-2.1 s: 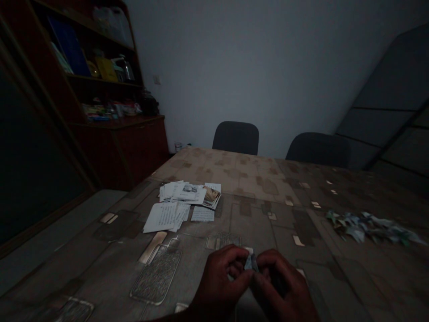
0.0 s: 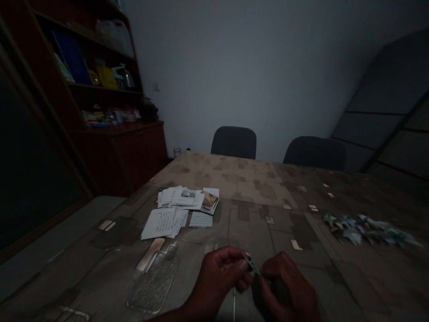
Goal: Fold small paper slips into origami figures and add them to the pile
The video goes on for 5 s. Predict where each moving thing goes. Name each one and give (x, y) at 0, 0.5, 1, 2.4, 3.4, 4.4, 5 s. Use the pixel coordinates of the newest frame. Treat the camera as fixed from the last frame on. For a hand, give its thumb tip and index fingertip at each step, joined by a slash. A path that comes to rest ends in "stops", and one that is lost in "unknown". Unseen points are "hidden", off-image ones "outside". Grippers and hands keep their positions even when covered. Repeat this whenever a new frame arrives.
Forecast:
left hand: (252, 260)/(248, 262) (251, 261)/(246, 257) (248, 264)/(240, 253) (250, 272)/(250, 256) (253, 275)/(249, 249) (248, 271)/(252, 258) (248, 268)/(249, 270)
right hand: (263, 274)/(264, 285) (266, 280)/(258, 285) (259, 273)/(257, 268) (257, 274)/(258, 269) (259, 273)/(253, 272) (257, 270)/(253, 276) (259, 268)/(257, 276)

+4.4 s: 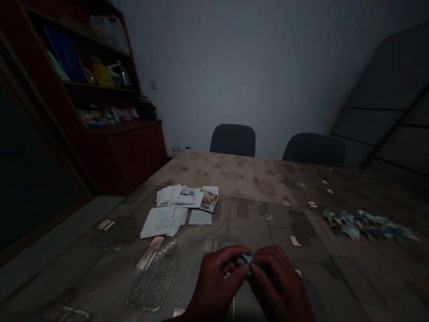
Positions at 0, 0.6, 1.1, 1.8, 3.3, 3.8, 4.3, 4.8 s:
left hand: (247, 267)/(251, 255) (247, 264)/(248, 266) (250, 263)/(246, 267) (251, 258)/(239, 254) (247, 253)/(246, 260) (250, 255)/(246, 263) (247, 252)/(239, 263) (251, 253)/(243, 268)
right hand: (256, 266)/(252, 272) (258, 264)/(256, 272) (255, 263)/(259, 275) (256, 259)/(261, 268) (254, 262)/(256, 262) (257, 260)/(258, 275) (254, 270)/(251, 258) (259, 271)/(253, 272)

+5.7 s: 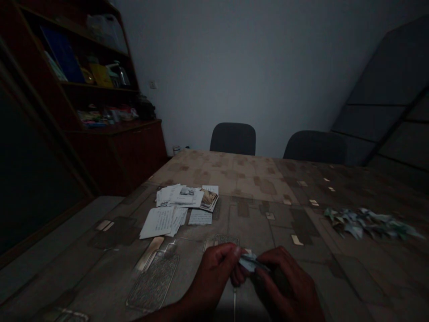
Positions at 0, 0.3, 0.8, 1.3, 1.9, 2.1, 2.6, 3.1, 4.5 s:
small folded paper origami figure: (249, 261) (249, 260) (251, 259) (251, 260) (252, 260) (252, 261) (252, 261) (247, 263) (247, 271)
left hand: (244, 244)/(250, 268) (242, 241)/(251, 260) (252, 263)/(248, 262) (252, 259)/(245, 265) (251, 254)/(247, 264) (251, 253)/(246, 264) (249, 254)/(247, 261) (249, 261)/(250, 261) (248, 250)/(241, 261)
right hand: (260, 269)/(257, 268) (261, 266)/(258, 267) (258, 267)/(257, 269) (262, 266)/(256, 272) (260, 262)/(256, 271) (260, 264)/(256, 271) (259, 266)/(256, 272) (254, 265)/(252, 271) (249, 261)/(254, 278)

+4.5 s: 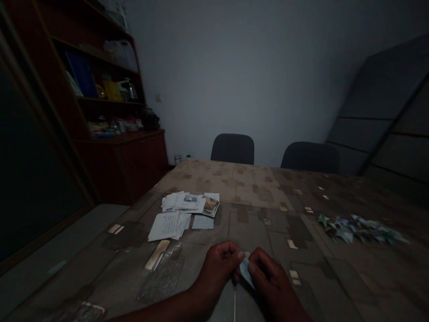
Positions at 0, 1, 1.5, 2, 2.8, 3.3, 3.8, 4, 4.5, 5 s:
small folded paper origami figure: (246, 270) (244, 260) (252, 259) (253, 284) (251, 270) (254, 277) (253, 276) (253, 274) stops
left hand: (246, 250)/(240, 261) (242, 250)/(234, 249) (248, 262)/(238, 262) (257, 275)/(250, 268) (250, 266)/(244, 269) (257, 273)/(248, 277) (256, 273)/(246, 273) (255, 270)/(246, 270) (252, 263)/(248, 269) (254, 265)/(248, 270)
right hand: (248, 260)/(252, 277) (249, 266)/(255, 281) (260, 253)/(265, 268) (257, 264)/(266, 280) (261, 276)/(254, 279) (255, 273)/(260, 281) (255, 269)/(258, 272) (256, 266)/(256, 262) (256, 271)/(256, 275) (257, 273)/(258, 278)

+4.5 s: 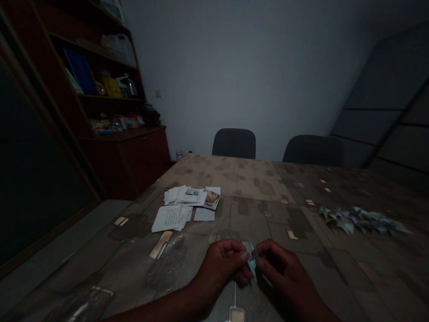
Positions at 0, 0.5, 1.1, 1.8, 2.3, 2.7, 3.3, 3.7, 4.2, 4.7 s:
small folded paper origami figure: (251, 259) (251, 260) (251, 259) (251, 260) (252, 264) (249, 253) (248, 249) (248, 249) (251, 254) (250, 254)
left hand: (251, 252)/(247, 257) (253, 254)/(247, 258) (252, 251)/(249, 259) (253, 253)/(249, 254) (258, 260)/(247, 258) (248, 249)/(242, 250) (246, 247)/(245, 247) (246, 248)/(247, 247) (250, 250)/(250, 256) (253, 255)/(249, 253)
right hand: (255, 259)/(255, 263) (256, 261)/(258, 266) (256, 261)/(258, 265) (255, 260)/(257, 265) (254, 263)/(256, 261) (250, 266)/(251, 267) (261, 263)/(255, 266) (259, 265)/(252, 261) (260, 267)/(257, 269) (261, 262)/(257, 263)

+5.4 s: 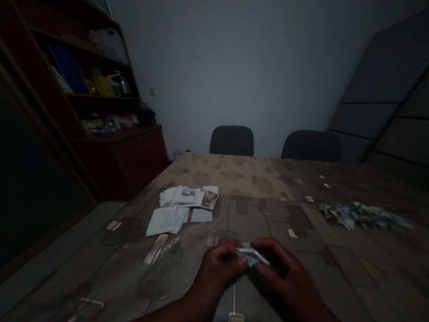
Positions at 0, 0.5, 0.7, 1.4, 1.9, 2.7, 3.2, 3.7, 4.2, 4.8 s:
small folded paper origami figure: (252, 257) (252, 259) (250, 259) (251, 264) (251, 268) (249, 264) (250, 264) (251, 262) (252, 261) (254, 267)
left hand: (248, 259)/(246, 262) (251, 262)/(246, 257) (248, 258)/(244, 259) (248, 271)/(249, 260) (249, 273)/(245, 265) (251, 261)/(241, 255) (255, 263)/(247, 262) (250, 255)/(247, 261) (249, 265)/(249, 263) (247, 270)/(254, 271)
right hand: (255, 263)/(252, 252) (258, 269)/(253, 260) (261, 269)/(256, 263) (253, 265)/(257, 270) (258, 270)/(256, 274) (261, 270)/(255, 274) (254, 262)/(257, 269) (260, 268)/(251, 270) (255, 265)/(255, 260) (263, 272)/(259, 278)

